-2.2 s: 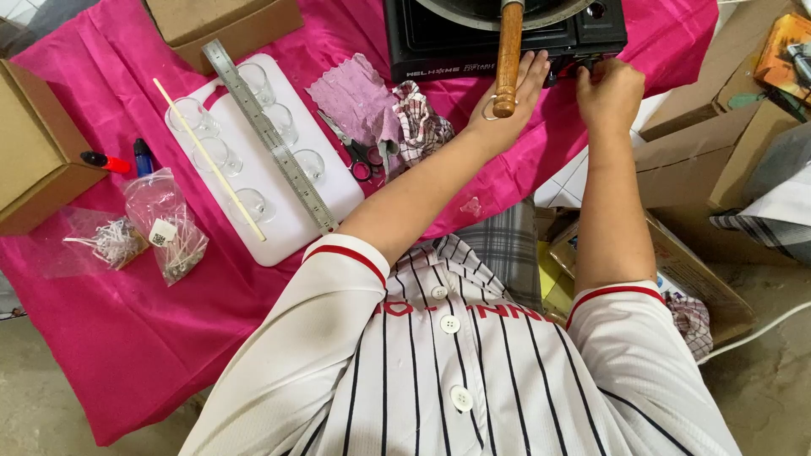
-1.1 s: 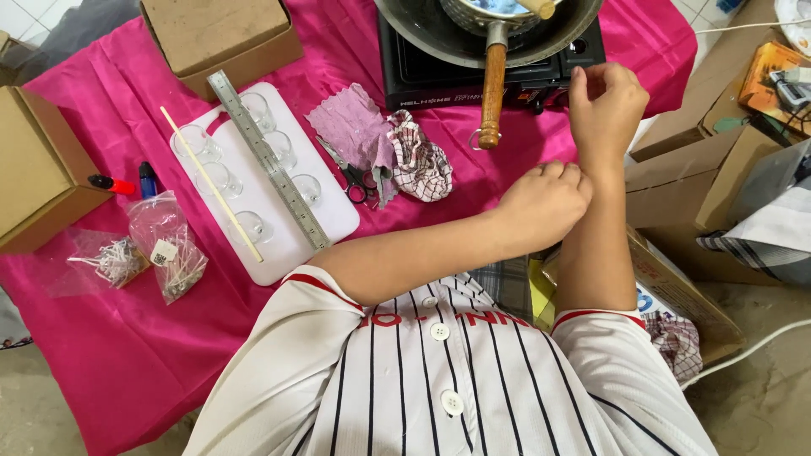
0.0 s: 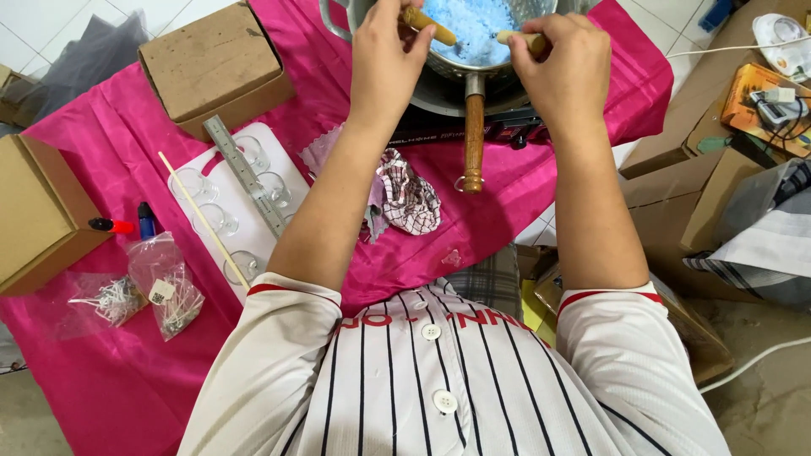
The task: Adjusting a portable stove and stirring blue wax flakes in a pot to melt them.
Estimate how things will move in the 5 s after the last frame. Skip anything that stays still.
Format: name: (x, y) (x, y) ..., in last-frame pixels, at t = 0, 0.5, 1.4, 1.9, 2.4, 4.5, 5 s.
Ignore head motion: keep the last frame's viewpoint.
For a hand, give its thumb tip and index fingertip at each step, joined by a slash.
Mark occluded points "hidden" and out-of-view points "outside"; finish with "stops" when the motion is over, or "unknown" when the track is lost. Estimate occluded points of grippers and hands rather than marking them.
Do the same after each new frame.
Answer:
metal spoon with wooden handle: (433, 29) (426, 25) (414, 19) hidden hidden hidden outside
metal spoon with wooden handle: (520, 41) (531, 9) (537, 19) (520, 17) (522, 7) (500, 8) (515, 19)
hammered metal saucepan with wooden handle: (471, 25) (465, 34) (467, 34) (458, 33) (453, 36) (469, 32) (476, 29)
blue wax flakes: (466, 28) (458, 42) (459, 44) (454, 50) (445, 45) (463, 44) (475, 43)
left hand: (431, 26)/(418, 8) outside/(398, 4) outside unknown
right hand: (514, 35)/(525, 32) (548, 9)/(555, 2) outside/(557, 7) outside/(533, 7) outside (517, 1)/(529, 7) (541, 6)/(537, 4)

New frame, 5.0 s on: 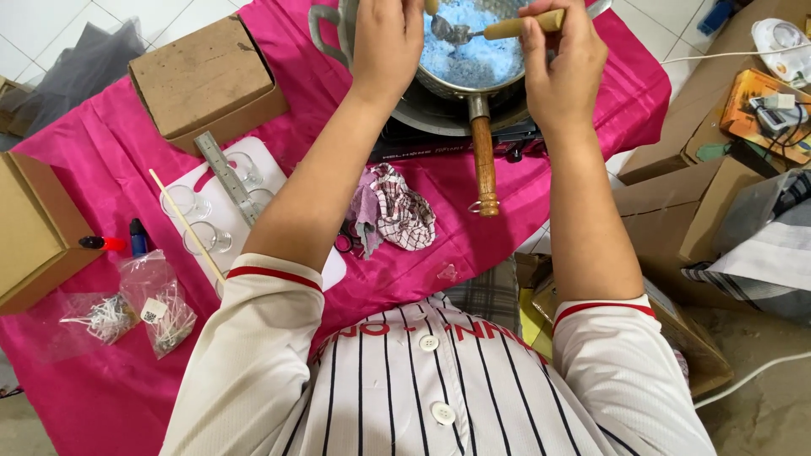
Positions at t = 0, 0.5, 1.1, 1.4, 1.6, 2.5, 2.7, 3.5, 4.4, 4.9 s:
metal spoon with wooden handle: (432, 8) (428, 14) (423, 20) (421, 20) (420, 21) (422, 7) (421, 7) outside outside outside
metal spoon with wooden handle: (509, 28) (554, 30) (565, 32) (565, 30) (564, 31) (542, 35) (541, 34) (560, 31) (542, 27) (552, 54)
hammered metal saucepan with wooden handle: (471, 38) (486, 36) (483, 42) (481, 38) (479, 40) (483, 23) (487, 22) (490, 27) stops
left hand: outside outside outside/(405, 3) outside outside outside outside outside outside outside
right hand: (535, 15)/(531, 14) outside outside/(603, 8) outside outside (569, 17)/(570, 10) (570, 18)/(571, 9) (590, 17)/(590, 12) (574, 15)/(575, 9) (586, 63)/(592, 44)

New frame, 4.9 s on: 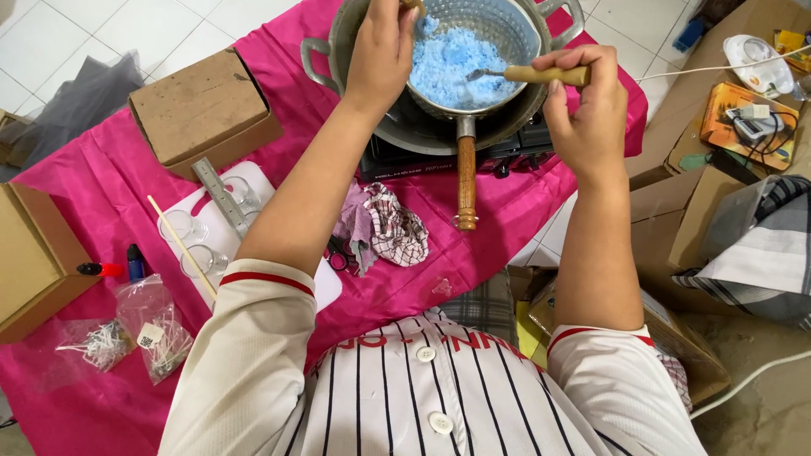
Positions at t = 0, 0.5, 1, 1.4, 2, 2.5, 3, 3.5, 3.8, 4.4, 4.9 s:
metal spoon with wooden handle: (417, 10) (423, 26) (420, 28) (403, 7) (401, 22) (407, 25) (399, 31) (397, 36) (387, 30) (385, 31) (387, 38)
metal spoon with wooden handle: (527, 75) (507, 96) (494, 74) (535, 40) (508, 53) (504, 51) (489, 66) (465, 76) (465, 71) (470, 102) (453, 88)
hammered metal saucepan with wooden handle: (471, 52) (470, 54) (477, 54) (461, 55) (453, 58) (445, 60) (432, 62) (433, 61) (440, 51) (451, 54) (451, 51)
blue wax flakes: (459, 68) (460, 71) (461, 70) (453, 70) (445, 74) (440, 75) (430, 78) (429, 77) (431, 65) (441, 65) (441, 61)
left hand: (410, 10)/outside (416, 18)/(424, 5) (414, 19)/(419, 7) (405, 4)/outside (394, 8)/outside (393, 5)/outside (385, 12)/outside (389, 24)/(383, 5) (378, 17)/(373, 3) (384, 19)/(381, 5) (377, 18)/(375, 7)
right hand: (559, 82)/(563, 65) (531, 101)/(535, 91) (516, 81)/(520, 72) (550, 43)/(554, 35) (529, 41)/(535, 39) (526, 41)/(532, 38) (518, 61)/(524, 54) (481, 77)/(477, 73) (483, 76)/(482, 74) (492, 102)/(493, 99) (474, 90)/(476, 89)

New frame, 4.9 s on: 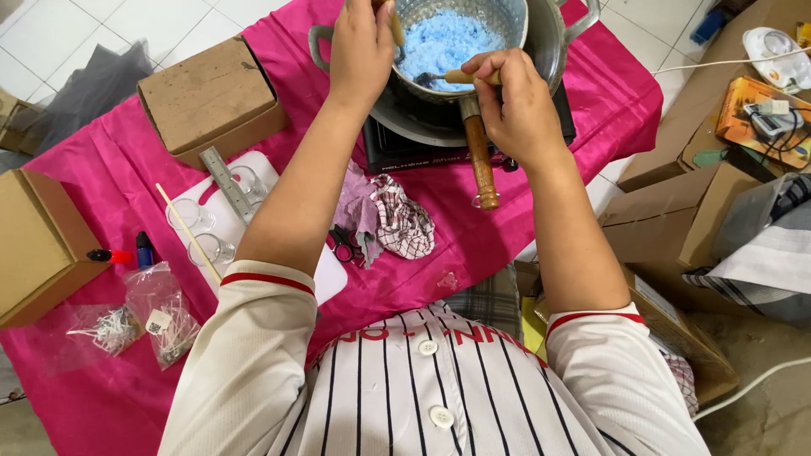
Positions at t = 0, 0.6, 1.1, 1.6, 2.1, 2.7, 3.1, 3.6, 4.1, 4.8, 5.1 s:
metal spoon with wooden handle: (395, 25) (399, 21) (410, 19) (409, 21) (410, 26) (411, 15) (403, 14) (404, 17) (412, 16) (395, 12) (395, 19)
metal spoon with wooden handle: (461, 77) (526, 25) (530, 43) (538, 50) (523, 50) (520, 41) (528, 27) (519, 36) (501, 37) (514, 68) (494, 86)
hammered metal saucepan with wooden handle: (460, 39) (467, 37) (475, 36) (474, 45) (466, 46) (463, 47) (461, 47) (460, 48) (452, 49) (441, 52) (441, 52)
blue wax flakes: (450, 49) (458, 51) (466, 52) (461, 60) (457, 62) (456, 61) (449, 61) (449, 62) (443, 63) (435, 66) (435, 66)
right hand: (483, 79)/(485, 79) (547, 30)/(550, 24) (539, 38)/(542, 36) (564, 33)/(570, 33) (547, 31)/(554, 32) (549, 26)/(555, 27) (545, 24)/(547, 19) (537, 20)/(545, 21) (520, 19)/(527, 19) (543, 66)/(547, 53) (516, 83)/(516, 74)

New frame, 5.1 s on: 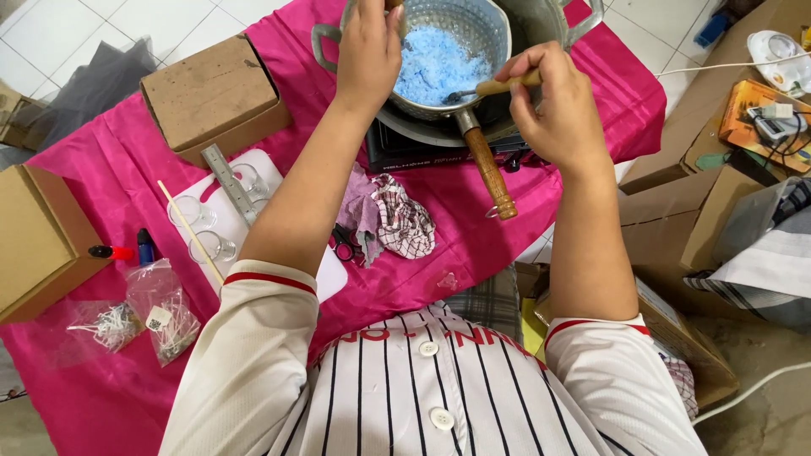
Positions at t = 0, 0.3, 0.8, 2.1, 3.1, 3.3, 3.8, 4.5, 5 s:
metal spoon with wooden handle: (497, 86) (488, 82) (477, 78) (511, 30) (514, 49) (511, 51) (498, 49) (515, 63) (490, 82)
hammered metal saucepan with wooden handle: (445, 52) (444, 50) (438, 42) (442, 39) (449, 49) (452, 50) (457, 50) (463, 48) (453, 51)
left hand: (396, 8)/outside (396, 6)/outside (398, 2)/outside outside/(365, 1) (380, 0)/outside (383, 1)/outside (385, 2)/outside (393, 3)/outside (387, 2)/outside
right hand: (519, 83)/(519, 74) (511, 81)/(512, 76) (502, 77)/(503, 75) (534, 33)/(536, 30) (530, 28)/(537, 33) (529, 29)/(536, 33) (517, 31)/(524, 32) (538, 72)/(540, 62) (511, 80)/(510, 71)

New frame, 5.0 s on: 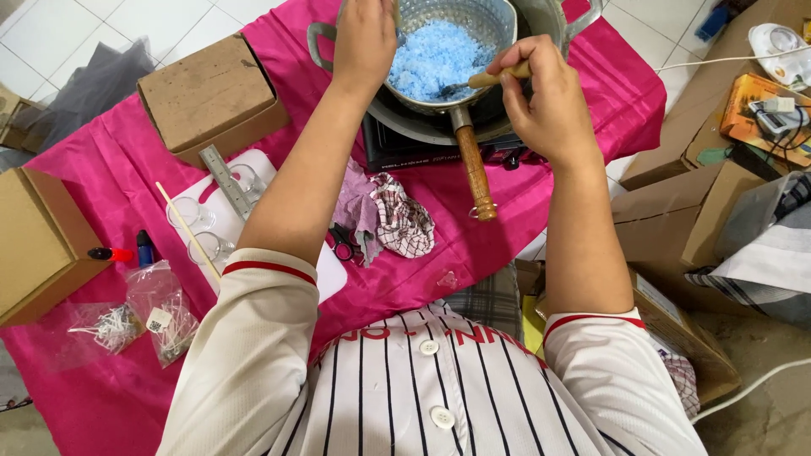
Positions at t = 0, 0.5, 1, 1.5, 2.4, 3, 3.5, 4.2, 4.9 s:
metal spoon with wooden handle: (395, 15) (401, 17) (402, 17) (405, 22) (399, 14) (398, 11) outside (405, 11) (395, 10)
metal spoon with wooden handle: (488, 79) (471, 70) (495, 44) (535, 30) (504, 48) (499, 51) (503, 68) (478, 67) (508, 25)
hammered metal saucepan with wooden handle: (450, 47) (451, 43) (464, 39) (471, 37) (450, 40) stops
blue wax flakes: (437, 61) (438, 56) (452, 52) (459, 51) (441, 59) stops
left hand: outside outside outside outside outside outside outside (401, 3)/outside outside
right hand: (509, 76)/(507, 67) (494, 67)/(497, 67) (523, 47)/(527, 45) (547, 28)/(553, 27) (517, 39)/(525, 37) (519, 47)/(526, 43) (529, 73)/(531, 59) (503, 67)/(504, 64) (518, 21)/(529, 18)

